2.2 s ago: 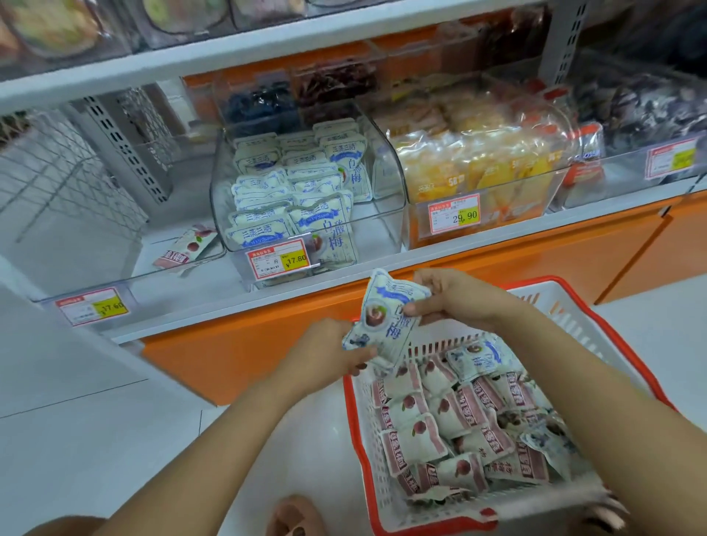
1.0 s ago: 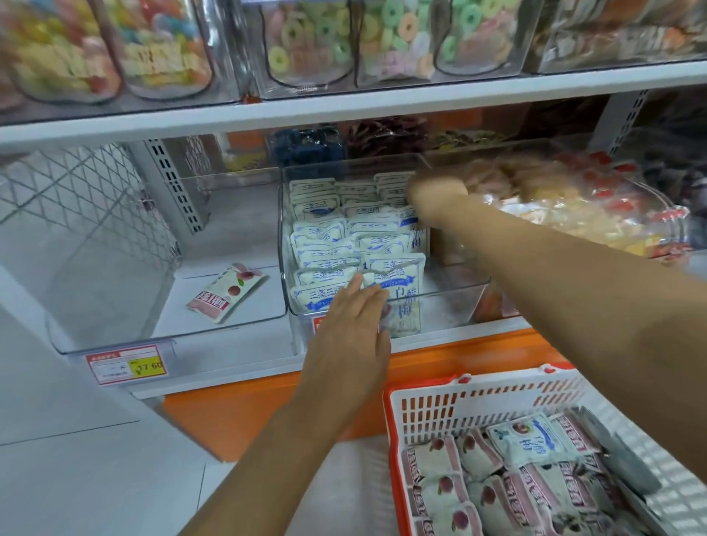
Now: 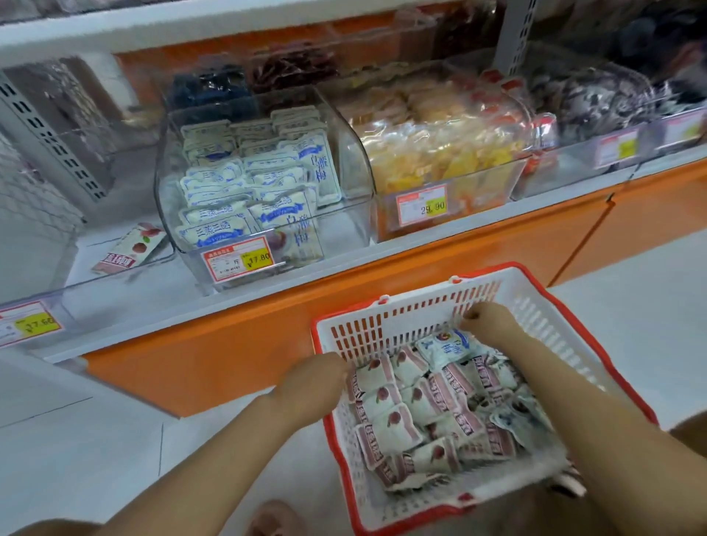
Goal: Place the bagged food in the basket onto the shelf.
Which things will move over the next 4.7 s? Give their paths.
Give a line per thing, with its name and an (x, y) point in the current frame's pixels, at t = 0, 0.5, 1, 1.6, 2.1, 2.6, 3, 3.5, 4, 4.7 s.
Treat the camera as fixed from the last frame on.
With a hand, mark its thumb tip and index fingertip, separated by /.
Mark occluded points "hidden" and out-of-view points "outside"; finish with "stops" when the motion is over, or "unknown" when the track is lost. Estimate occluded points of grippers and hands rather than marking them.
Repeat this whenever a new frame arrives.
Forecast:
blue and white snack pouch: (447, 347) (448, 343) (425, 335) (385, 162) (327, 158) (318, 163) stops
left hand: (338, 372)/(353, 374) (332, 377)/(342, 376) (336, 365)/(340, 356) (279, 237)/(286, 207) (284, 237)/(290, 202) (286, 233)/(289, 194) (293, 243)/(305, 225) (347, 363)/(353, 351) (332, 370)/(340, 366) (334, 379)/(339, 380)
right hand: (462, 322)/(472, 333) (453, 347)/(476, 339) (430, 347)/(440, 344) (391, 174)/(392, 162) (327, 120)/(320, 117) (328, 133)/(320, 137) (294, 131)/(323, 135) (484, 297)/(492, 308) (495, 345)/(506, 345) (505, 338)/(504, 351)

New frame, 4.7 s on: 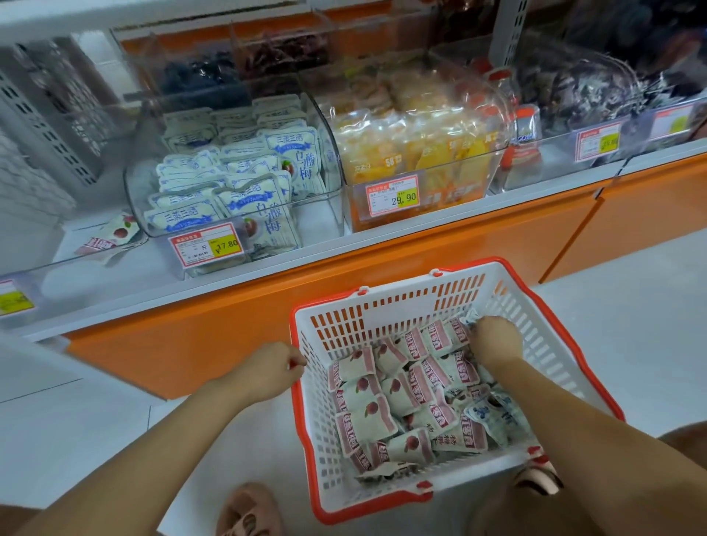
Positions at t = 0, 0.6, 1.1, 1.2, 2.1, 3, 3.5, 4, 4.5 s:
blue and white snack pouch: (471, 324) (310, 297) (303, 218) (300, 188) (296, 164) stops
blue and white snack pouch: hidden hidden hidden hidden hidden hidden (476, 352) (398, 301) (318, 281)
left hand: (305, 366)/(311, 367) (323, 294)/(334, 302) (305, 241)/(295, 234) (295, 213)/(293, 194) (265, 211)/(252, 160) (323, 383)/(322, 383) (320, 394)/(309, 395) (332, 329)/(339, 350) (322, 280)/(339, 284)
right hand: (482, 332)/(480, 345) (317, 319)/(323, 320) (309, 233)/(313, 203) (296, 204)/(319, 180) (301, 155)/(304, 153) (484, 359)/(508, 346) (485, 350)/(483, 348) (411, 287)/(414, 301) (328, 324)/(324, 308)

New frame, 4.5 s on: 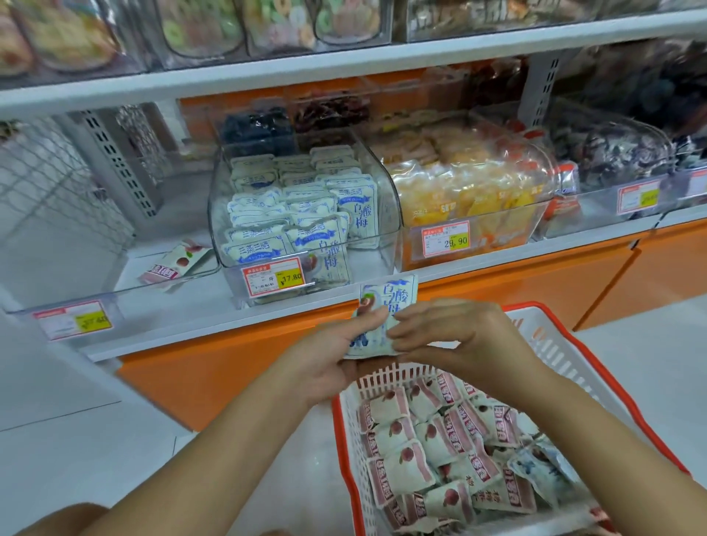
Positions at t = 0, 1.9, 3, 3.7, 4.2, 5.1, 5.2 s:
blue and white snack pouch: (381, 316) (344, 207) (355, 216) (355, 216) (355, 216) hidden hidden
blue and white snack pouch: hidden hidden hidden hidden (379, 309) (367, 193) (362, 210)
left hand: (391, 315)/(401, 320) (334, 253)/(332, 230) (384, 405)/(388, 399) (374, 420)/(373, 422) (405, 315)/(419, 325) (340, 244)/(333, 216) (334, 244)/(330, 216)
right hand: (399, 358)/(394, 342) (337, 228)/(331, 233) (548, 410)/(559, 420) (528, 409)/(526, 413) (404, 347)/(400, 336) (362, 180)/(370, 164) (357, 199)/(365, 185)

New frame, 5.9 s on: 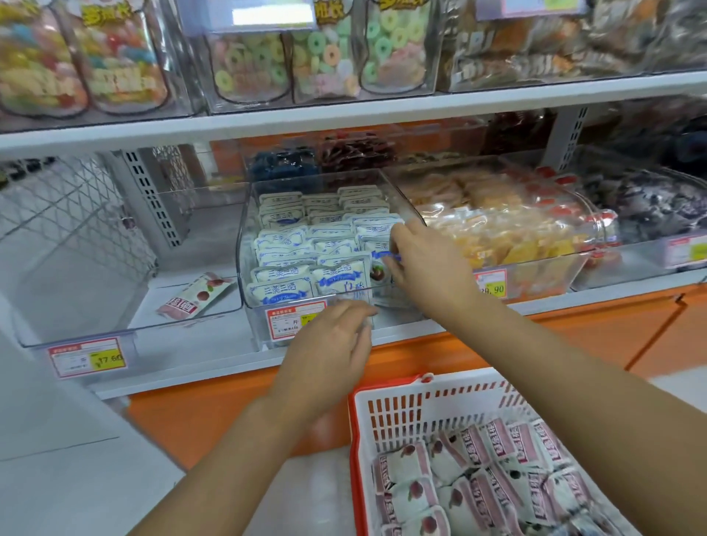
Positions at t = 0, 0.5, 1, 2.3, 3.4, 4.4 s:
blue and white snack pouch: hidden hidden outside (412, 250) (397, 292) (397, 292)
blue and white snack pouch: hidden hidden hidden (535, 503) (535, 503) (519, 528)
left hand: (369, 325)/(378, 309) (396, 462)/(397, 447) (390, 462)/(387, 449) (387, 270)/(382, 252) (383, 345)/(380, 357) (377, 490)/(363, 489)
right hand: (389, 251)/(396, 240) (522, 454)/(535, 457) (586, 530)/(584, 534) (412, 242)/(434, 230) (431, 303)/(459, 316) outside/(529, 504)

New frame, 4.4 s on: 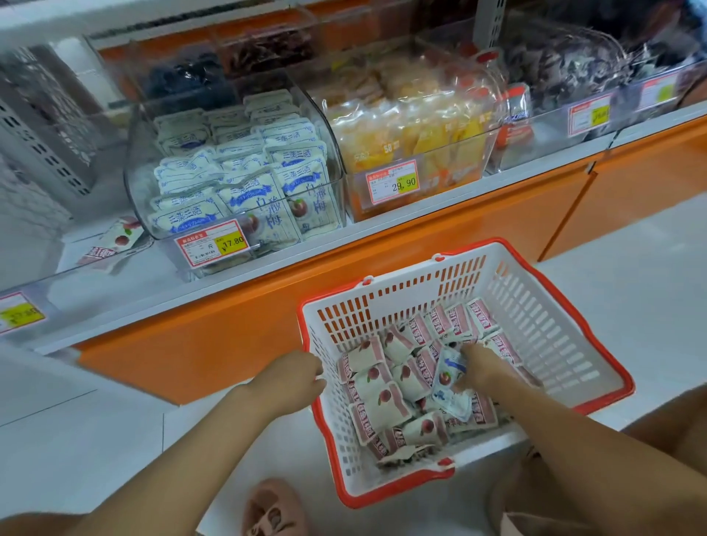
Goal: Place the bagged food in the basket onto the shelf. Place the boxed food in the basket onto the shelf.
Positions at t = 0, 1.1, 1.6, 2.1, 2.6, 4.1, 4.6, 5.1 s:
blue and white snack pouch: (451, 381) (284, 159) (308, 197) (315, 191) stops
pink and white snack pouch: hidden hidden (406, 374) (406, 374) (412, 375) (110, 213) (22, 164) (38, 189)
left hand: (325, 376)/(316, 379) (274, 215)/(275, 180) (271, 218)/(271, 183) (317, 318)/(321, 308) (314, 370)/(317, 370) (129, 244)/(138, 218) outside outside/(0, 233)
right hand: (454, 390)/(461, 363) (302, 172)/(300, 137) (320, 184)/(311, 169) (373, 306)/(392, 309) (421, 371)/(424, 357) (134, 229)/(154, 202) (22, 179)/(61, 173) (52, 198)/(67, 194)

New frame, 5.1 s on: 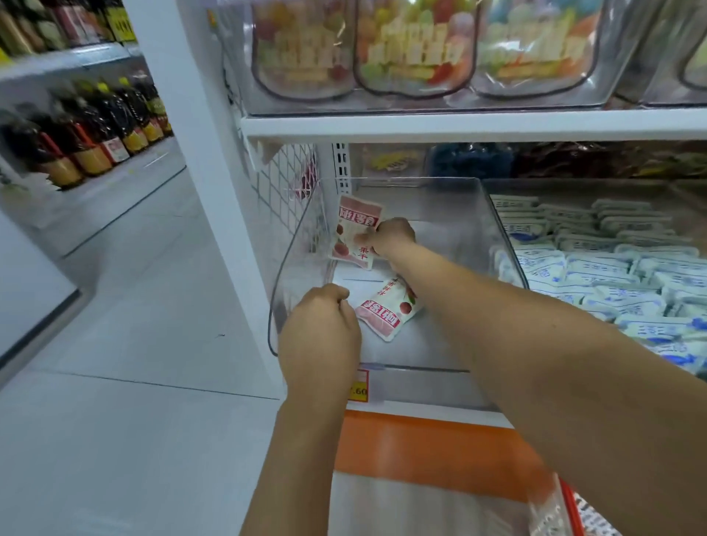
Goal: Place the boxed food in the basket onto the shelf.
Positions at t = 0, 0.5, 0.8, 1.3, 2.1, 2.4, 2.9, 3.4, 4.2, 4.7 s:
pink and white snack pouch: (356, 231) (350, 228) (347, 211) (347, 211) (347, 211) (347, 211) (347, 211) (347, 211) hidden hidden
pink and white snack pouch: (390, 306) (390, 306) (395, 309) (360, 240) (347, 233) stops
white basket with red rim: (580, 516) (580, 516) (580, 516) (580, 516) (580, 516) (580, 516) outside outside outside outside
left hand: (335, 292)/(341, 279) (337, 294)/(347, 296) (337, 293)/(348, 296) (335, 294)/(348, 302) (356, 285)/(357, 297) (529, 422)/(513, 473) outside outside outside/(296, 520) (434, 514)/(401, 498)
right hand: (355, 240)/(366, 239) (354, 228)/(375, 237) (417, 301)/(376, 274) (360, 255)/(375, 249) (386, 257)/(401, 285) (605, 463)/(658, 507) outside outside outside outside/(415, 518)

